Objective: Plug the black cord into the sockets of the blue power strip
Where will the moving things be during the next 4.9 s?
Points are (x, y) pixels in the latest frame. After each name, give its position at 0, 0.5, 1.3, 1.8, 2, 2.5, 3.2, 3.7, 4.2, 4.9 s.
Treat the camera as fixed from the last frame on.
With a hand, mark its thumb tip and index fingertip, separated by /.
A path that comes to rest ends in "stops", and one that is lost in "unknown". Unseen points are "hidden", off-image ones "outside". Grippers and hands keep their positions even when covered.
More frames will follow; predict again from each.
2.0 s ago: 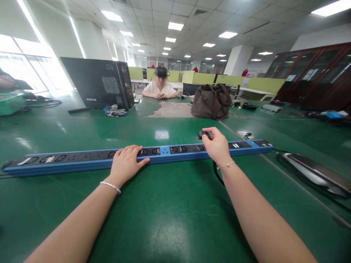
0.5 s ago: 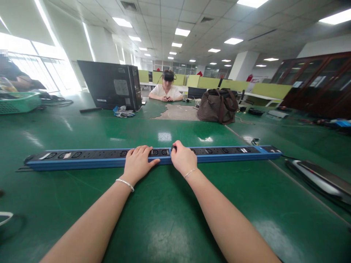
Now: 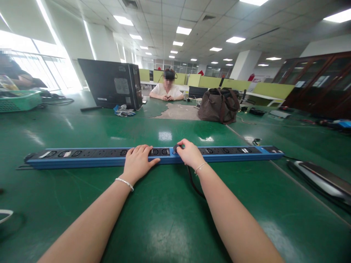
black power plug with cord: (177, 149) (173, 150) (172, 149) (175, 151) (175, 151) (175, 151) (175, 151) (175, 151) (174, 151) (169, 137)
left hand: (158, 158)/(153, 148) (158, 159)/(153, 148) (158, 158)/(153, 148) (157, 154)/(152, 148) (157, 154)/(152, 148) (159, 152)/(153, 147) (179, 151)/(175, 150) (179, 150)/(174, 150) (179, 150)/(173, 150) (172, 137)/(169, 138)
right hand: (178, 148)/(176, 147) (174, 150)/(174, 149) (172, 150)/(172, 148) (197, 167)/(194, 156) (185, 173)/(185, 157) (192, 150)/(188, 148) stops

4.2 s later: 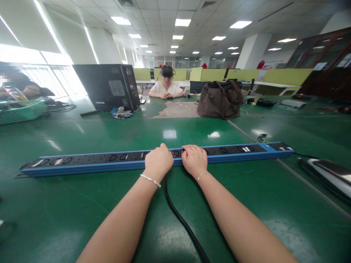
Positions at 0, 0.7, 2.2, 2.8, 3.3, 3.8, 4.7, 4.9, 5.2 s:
black power plug with cord: (165, 153) (156, 140) (131, 154) (131, 153) (131, 153) (131, 153) (103, 144) (103, 146) (126, 149)
left hand: (170, 152)/(164, 152) (158, 139)/(157, 140) (135, 154)/(131, 153) (135, 154)/(131, 153) (135, 155)/(131, 153) (134, 154)/(132, 152) (105, 142)/(102, 143) (104, 144)/(101, 145) (127, 147)/(124, 147)

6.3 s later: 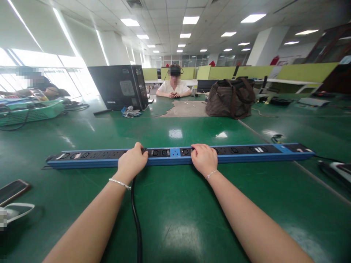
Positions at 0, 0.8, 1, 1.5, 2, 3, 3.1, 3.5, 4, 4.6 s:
black power plug with cord: (144, 150) (124, 142) (119, 139) (110, 138) (85, 151) (90, 152) stops
left hand: (146, 151)/(142, 150) (126, 139)/(120, 141) (121, 139)/(118, 138) (110, 138)/(105, 139) (89, 149)/(80, 151) (95, 150)/(86, 152) (95, 150)/(86, 152) (95, 153)/(88, 154) stops

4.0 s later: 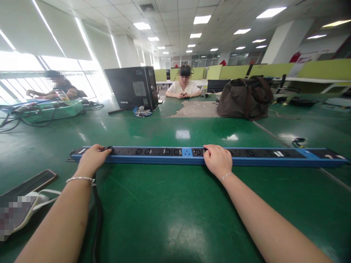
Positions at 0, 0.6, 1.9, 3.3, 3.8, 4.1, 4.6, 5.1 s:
black power plug with cord: (109, 150) (109, 149) (96, 138) (107, 148) stops
left hand: (111, 149)/(105, 150) (111, 149)/(106, 150) (94, 139)/(91, 140) (110, 147)/(104, 149) (111, 150)/(105, 150) stops

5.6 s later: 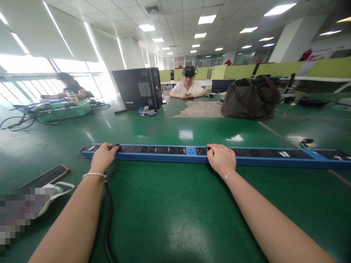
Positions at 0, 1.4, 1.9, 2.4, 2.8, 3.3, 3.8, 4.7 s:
black power plug with cord: (115, 148) (113, 149) (114, 148) (115, 148) (116, 148) (116, 141) (131, 143) (158, 147)

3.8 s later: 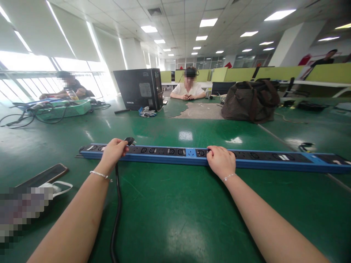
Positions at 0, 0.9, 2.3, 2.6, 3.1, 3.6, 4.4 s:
black power plug with cord: (130, 143) (158, 147) (161, 148) (158, 148) (159, 149) (161, 149) hidden

